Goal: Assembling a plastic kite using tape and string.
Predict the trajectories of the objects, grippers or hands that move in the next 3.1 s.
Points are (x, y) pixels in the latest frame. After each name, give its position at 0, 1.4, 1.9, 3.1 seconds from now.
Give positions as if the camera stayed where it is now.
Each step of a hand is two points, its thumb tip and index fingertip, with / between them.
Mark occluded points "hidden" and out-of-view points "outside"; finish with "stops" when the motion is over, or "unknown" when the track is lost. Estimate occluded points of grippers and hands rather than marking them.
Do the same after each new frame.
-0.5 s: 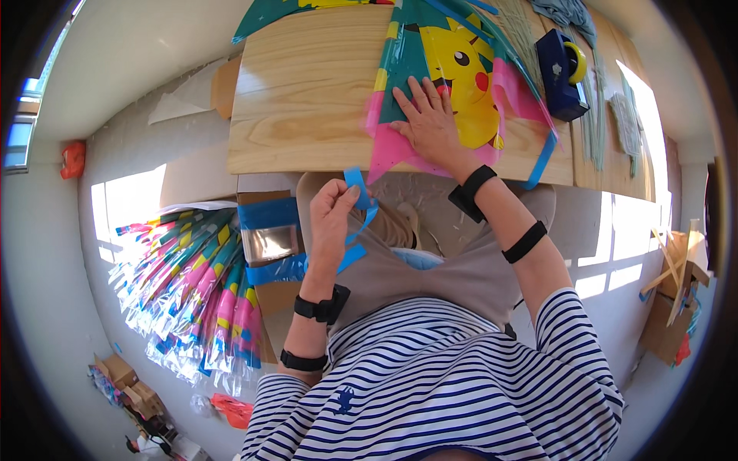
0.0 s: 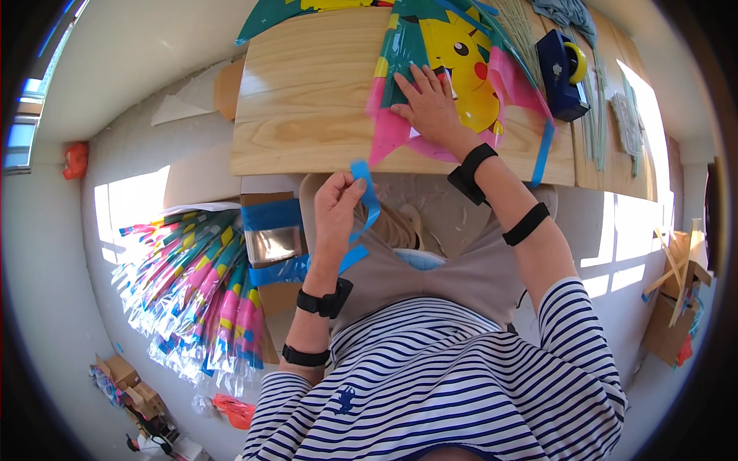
blue plastic ribbon strip: (372, 207) (393, 243) (387, 242) (383, 227)
left hand: (361, 182)/(367, 187) (377, 211)/(375, 197) (366, 210)/(365, 201) (389, 239)/(388, 222)
right hand: (395, 106)/(401, 78) (384, 223)/(387, 228) (389, 242)/(390, 238) (388, 196)/(389, 199)

